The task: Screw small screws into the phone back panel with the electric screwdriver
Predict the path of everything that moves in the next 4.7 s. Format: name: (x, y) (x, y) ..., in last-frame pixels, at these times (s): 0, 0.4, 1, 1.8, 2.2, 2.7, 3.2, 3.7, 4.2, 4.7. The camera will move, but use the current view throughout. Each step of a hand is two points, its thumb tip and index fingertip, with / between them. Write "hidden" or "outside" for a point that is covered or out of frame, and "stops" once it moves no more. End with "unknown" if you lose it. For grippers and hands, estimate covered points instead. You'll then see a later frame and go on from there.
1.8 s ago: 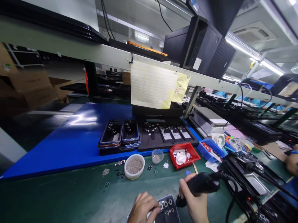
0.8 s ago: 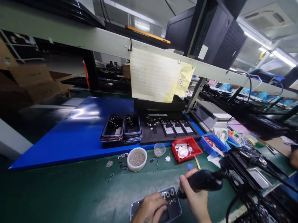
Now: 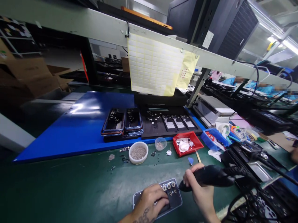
black electric screwdriver: (206, 178) (207, 183) (198, 179) (191, 181) (192, 183) (198, 180) (199, 181) (208, 181) (208, 182) (205, 185)
right hand: (188, 170)/(192, 174) (188, 175)/(191, 179) (181, 172)/(186, 176) (173, 176)/(179, 178) (171, 179)/(177, 176) (178, 177)/(184, 176) (182, 175)/(185, 176) (191, 174)/(196, 176) (192, 175)/(195, 176) (193, 183)/(193, 179)

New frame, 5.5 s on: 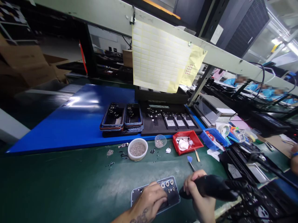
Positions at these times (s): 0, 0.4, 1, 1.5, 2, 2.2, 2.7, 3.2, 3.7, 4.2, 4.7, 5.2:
black electric screwdriver: (208, 188) (213, 187) (208, 184) (215, 184) (211, 186) (211, 189) (210, 194) (211, 193) (214, 188) (211, 187) (219, 192) (212, 191)
left hand: (165, 197)/(168, 203) (164, 197)/(170, 201) (166, 200)/(167, 201) (165, 192)/(167, 199) (164, 190)/(166, 191) (165, 187)/(165, 188) (165, 187)/(164, 187) (170, 196)/(168, 196) (166, 201)/(168, 204) (167, 195)/(168, 202) (167, 205)/(170, 206) (168, 208)/(170, 203)
right hand: (189, 180)/(193, 181) (197, 177)/(199, 182) (194, 174)/(193, 182) (200, 174)/(201, 179) (196, 176)/(198, 180) (194, 179)/(196, 183) (189, 181)/(192, 187) (190, 182)/(194, 187) (198, 179)/(199, 184) (194, 178)/(196, 182) (202, 181)/(202, 186) (199, 179)/(199, 188)

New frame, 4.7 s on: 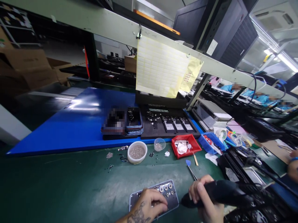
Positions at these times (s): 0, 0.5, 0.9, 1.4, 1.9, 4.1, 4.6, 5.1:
black electric screwdriver: (216, 193) (210, 191) (208, 193) (201, 194) (199, 206) hidden hidden (215, 182)
light blue phone with exposed back panel: (154, 201) (154, 202) (154, 201) (154, 201) (154, 202) (157, 197) (157, 197) (163, 197)
left hand: (166, 209)/(169, 210) (166, 212)/(169, 208) (165, 205)/(170, 209) (165, 201)/(169, 207) (164, 205)/(170, 210) (162, 143)/(160, 145) (131, 170)/(134, 164) (136, 220)/(142, 183)
right hand: (199, 182)/(200, 188) (197, 181)/(197, 189) (193, 184)/(193, 190) (184, 185)/(185, 191) (177, 194)/(182, 201) unknown

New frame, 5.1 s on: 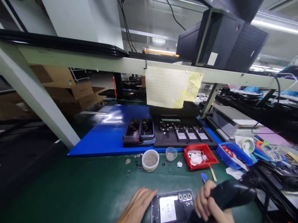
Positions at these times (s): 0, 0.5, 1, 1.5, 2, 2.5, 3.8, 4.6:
black electric screwdriver: (225, 197) (174, 174) (172, 181) (173, 178) (173, 176) (168, 174) (172, 177) (171, 188)
left hand: outside/(154, 191) (150, 193)/(150, 196) (156, 213)/(156, 198) (153, 203)/(155, 198) (153, 202)/(155, 203) (152, 204)/(152, 206) (152, 200)/(156, 204) (152, 202)/(156, 205)
right hand: (205, 191)/(203, 196) (161, 169)/(165, 171) (156, 176)/(162, 179) (157, 174)/(162, 178) (158, 171)/(162, 176) (153, 172)/(159, 175) (158, 172)/(161, 177) (152, 185)/(157, 188)

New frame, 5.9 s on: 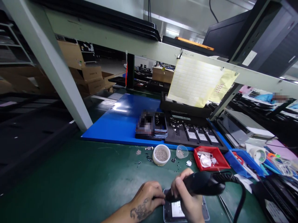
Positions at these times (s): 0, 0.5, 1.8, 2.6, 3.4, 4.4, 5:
black electric screwdriver: (196, 185) (199, 188) (195, 191) (195, 191) (212, 189) (199, 192) (198, 203)
left hand: (165, 205)/(167, 203) (163, 208)/(167, 209) outside/(164, 221) outside (165, 206)/(169, 208) (167, 201)/(170, 200) (169, 204)/(168, 212)
right hand: (178, 178)/(181, 184) (181, 180)/(184, 186) (175, 184)/(179, 189) (174, 186)/(178, 189) (196, 179)/(196, 185) (181, 185)/(184, 190) (173, 191)/(178, 199)

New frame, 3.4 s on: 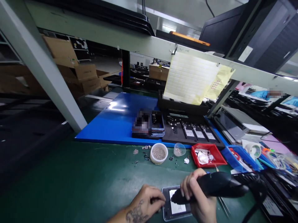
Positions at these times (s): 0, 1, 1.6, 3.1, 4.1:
black electric screwdriver: (208, 186) (196, 190) (195, 200) (208, 196) (200, 216)
left hand: (163, 204)/(167, 206) (165, 199)/(167, 198) (166, 202)/(166, 210) (167, 209)/(170, 213) (170, 210)/(169, 208)
right hand: (192, 177)/(193, 183) (178, 183)/(181, 188) (170, 190)/(175, 197) (189, 186)/(190, 192) (171, 207)/(177, 210)

